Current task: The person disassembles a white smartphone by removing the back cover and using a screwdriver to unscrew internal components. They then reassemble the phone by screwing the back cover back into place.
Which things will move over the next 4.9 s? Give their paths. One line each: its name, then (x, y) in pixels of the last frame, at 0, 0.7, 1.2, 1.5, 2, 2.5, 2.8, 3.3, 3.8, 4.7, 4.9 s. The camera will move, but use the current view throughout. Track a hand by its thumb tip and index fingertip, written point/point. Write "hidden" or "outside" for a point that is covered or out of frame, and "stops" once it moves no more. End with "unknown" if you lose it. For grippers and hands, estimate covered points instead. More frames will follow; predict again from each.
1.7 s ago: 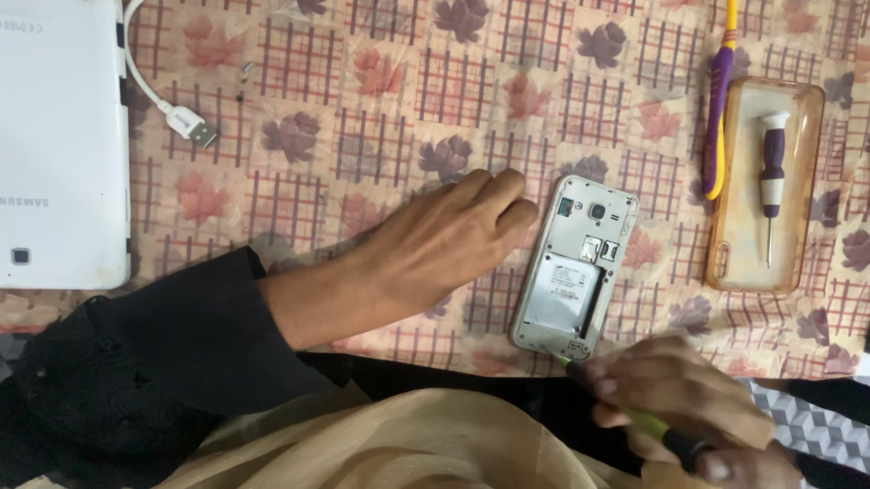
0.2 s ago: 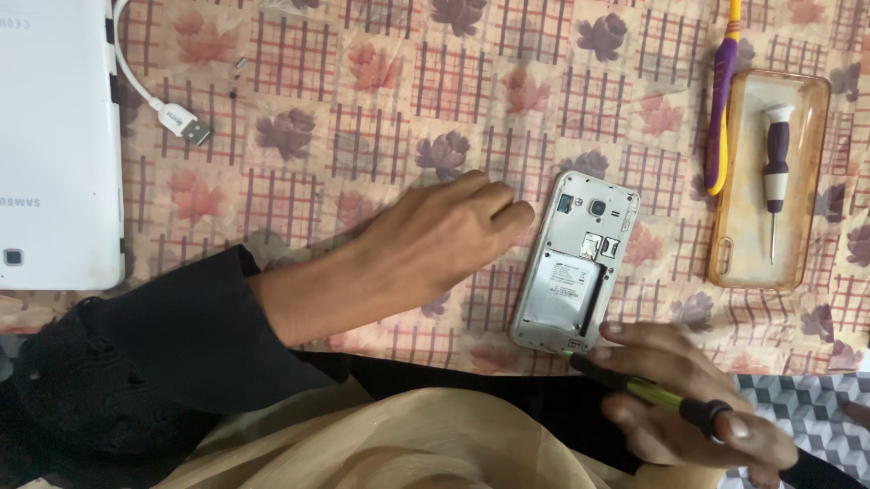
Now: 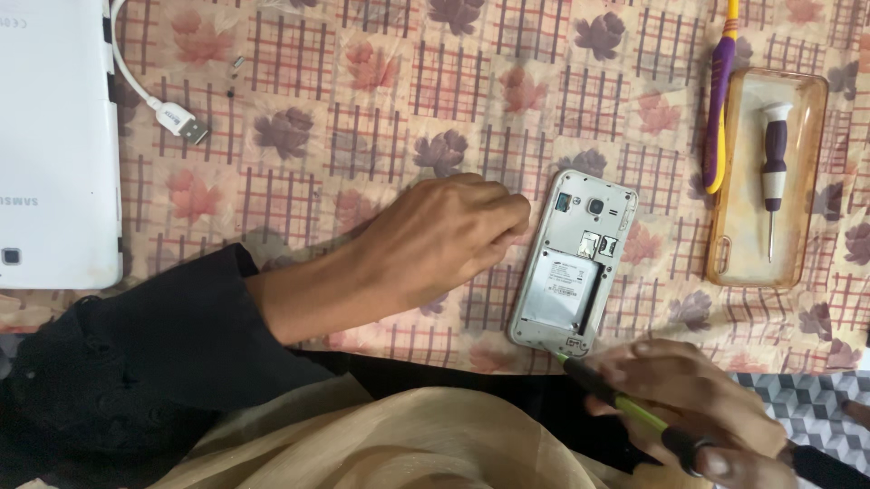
green and black screwdriver: (631, 409) (714, 398) (681, 373) (672, 370) (656, 378) (665, 386) (656, 381) (664, 380) (660, 387) (696, 399) (704, 433)
left hand: (501, 230)/(508, 228) (527, 274)/(539, 267) (528, 301)/(538, 288) (526, 300)/(536, 286) (528, 290)/(540, 281) (526, 295)/(538, 281) (528, 296)/(541, 285) (524, 294)/(533, 282) (524, 302)/(534, 285) (544, 336)/(563, 264) (548, 317)/(559, 250)
right hand: (672, 444)/(667, 403) (654, 398)/(693, 366) (654, 395)/(687, 354) (627, 366)/(682, 345) (640, 411)/(655, 361) (620, 407)/(668, 369) (610, 382)/(665, 356) (627, 379)/(664, 354) (617, 368)/(696, 364) (713, 419)/(705, 379) (724, 449)/(699, 413)

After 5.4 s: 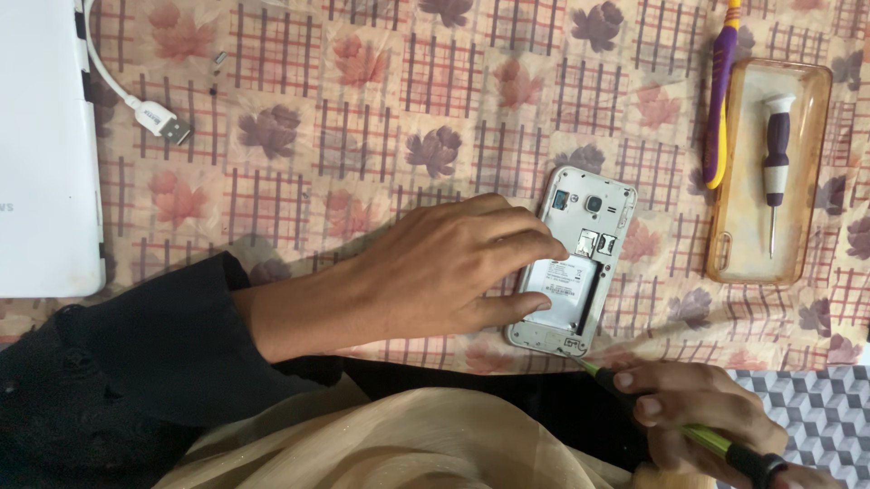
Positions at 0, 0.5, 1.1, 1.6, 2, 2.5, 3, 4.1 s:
green and black screwdriver: (676, 424) (666, 414) (646, 427) (650, 409) (647, 416) (644, 426) (651, 416) (658, 375)
white smartphone without back cover: (571, 262) (572, 261) (570, 260) (574, 259) (571, 260) (572, 262) (571, 260) (554, 237)
left hand: (541, 304)/(551, 246) (543, 300)/(553, 247) (539, 293)/(550, 244) (538, 285)/(551, 243) (536, 280)/(546, 242) (533, 277)/(546, 242) (499, 341)/(519, 312) (507, 312)/(511, 298)
right hand: (716, 454)/(665, 407) (709, 443)/(652, 402) (685, 449)/(650, 404) (653, 450)/(663, 407) (667, 456)/(654, 403) (610, 434)/(618, 388) (677, 466)/(642, 399) (676, 420)/(664, 367)

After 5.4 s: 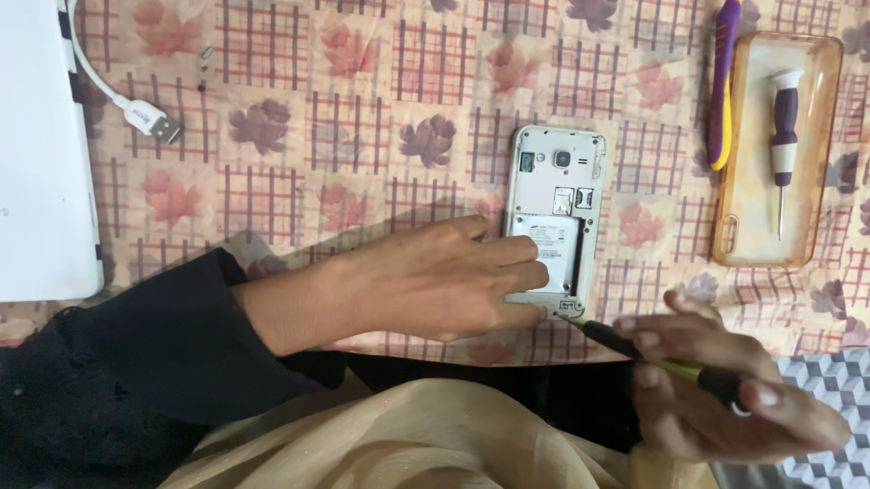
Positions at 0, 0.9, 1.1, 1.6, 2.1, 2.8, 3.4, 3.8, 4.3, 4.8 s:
green and black screwdriver: (659, 361) (653, 369) (639, 377) (655, 359) (659, 357) (650, 367) (673, 382) (632, 371) (624, 367) (622, 371)
left hand: (504, 302)/(523, 303) (507, 355)/(518, 305) (507, 319)/(519, 303) (512, 332)/(509, 306) (501, 295)/(516, 293) (505, 325)/(526, 302) (501, 276)/(527, 280) (497, 273)/(520, 279) (485, 274)/(518, 272) (493, 276)/(528, 278)
right hand: (630, 372)/(746, 378) (637, 386)/(740, 408) (625, 427)/(717, 417) (623, 390)/(742, 375) (640, 383)/(751, 371) (630, 392)/(742, 393) (752, 399)/(657, 365) (619, 400)/(680, 380) (570, 363)/(695, 380) (574, 365)/(701, 395)

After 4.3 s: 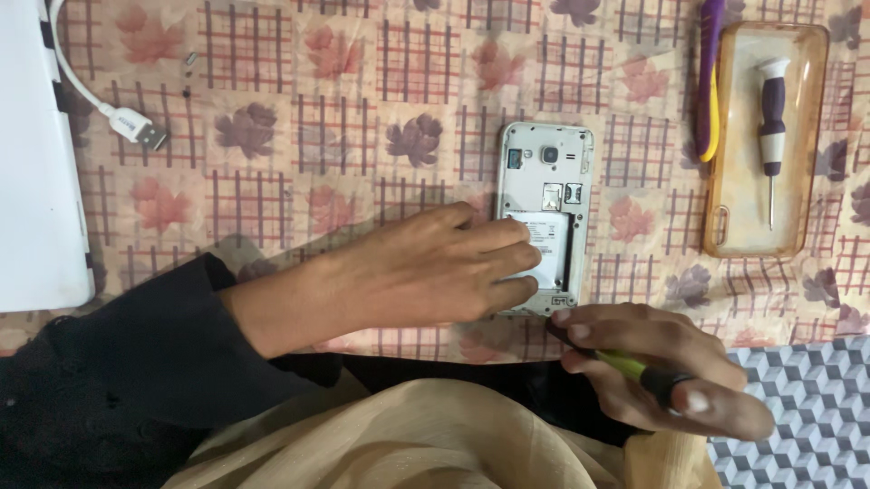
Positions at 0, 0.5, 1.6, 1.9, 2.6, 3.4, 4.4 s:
green and black screwdriver: (614, 361) (613, 366) (607, 373) (597, 377) (595, 368) (601, 366) (607, 367)
left hand: (479, 272)/(511, 269) (486, 274)/(521, 276) (486, 275)/(514, 271) (487, 270)/(514, 270) (496, 295)/(526, 298) (480, 293)/(523, 293) (482, 293)/(528, 293)
right hand: (563, 359)/(682, 372) (567, 361)/(689, 388) (565, 377)/(664, 391) (561, 394)/(659, 413) (587, 411)/(649, 407) (571, 371)/(684, 395) (570, 371)/(668, 382)

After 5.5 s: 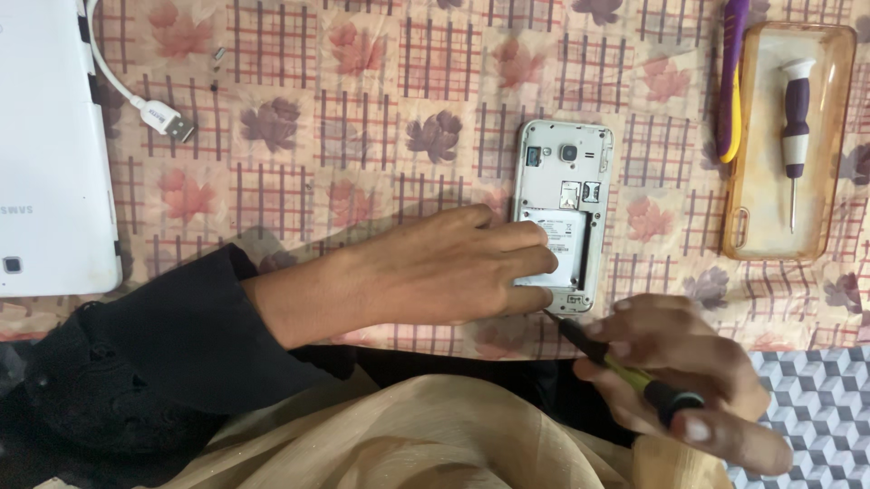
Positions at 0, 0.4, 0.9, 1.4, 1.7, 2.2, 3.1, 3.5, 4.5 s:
green and black screwdriver: (620, 368) (625, 366) (668, 387) (614, 359) (606, 356) (593, 348) (591, 342) (591, 346) (585, 353)
left hand: (499, 291)/(540, 294) (500, 290)/(538, 294) (515, 290)/(532, 300) (444, 178)/(469, 180) (444, 180)/(477, 176) (480, 171)/(496, 158) (485, 183)/(504, 166) (482, 187)/(506, 175) (493, 277)/(518, 285)
right hand: (575, 370)/(687, 398) (570, 364)/(692, 389) (625, 387)/(660, 354) (577, 374)/(658, 368) (554, 361)/(678, 380) (560, 347)/(667, 368) (574, 360)/(665, 359) (572, 391)/(659, 373) (549, 378)/(647, 375)

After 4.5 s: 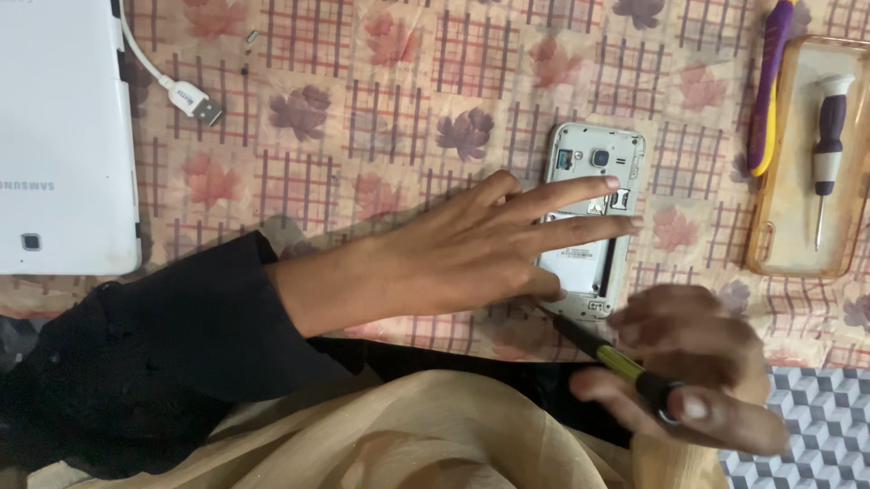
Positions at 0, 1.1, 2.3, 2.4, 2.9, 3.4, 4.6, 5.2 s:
green and black screwdriver: (610, 357) (622, 335) (632, 348) (630, 348) (621, 351) (611, 349) (732, 371) (681, 365)
left hand: (512, 277)/(538, 286) (519, 285)/(519, 301) (527, 294)/(522, 299) (527, 294)/(519, 299) (534, 290)/(532, 296) (529, 292)/(528, 302) (491, 182)/(517, 186) (503, 204)/(520, 186)
right hand: (570, 381)/(680, 382) (592, 374)/(679, 354) (703, 375)/(615, 333) (701, 377)/(613, 329) (598, 371)/(699, 380) (688, 390)/(613, 314) (737, 366)/(680, 340) (780, 408)/(667, 342)

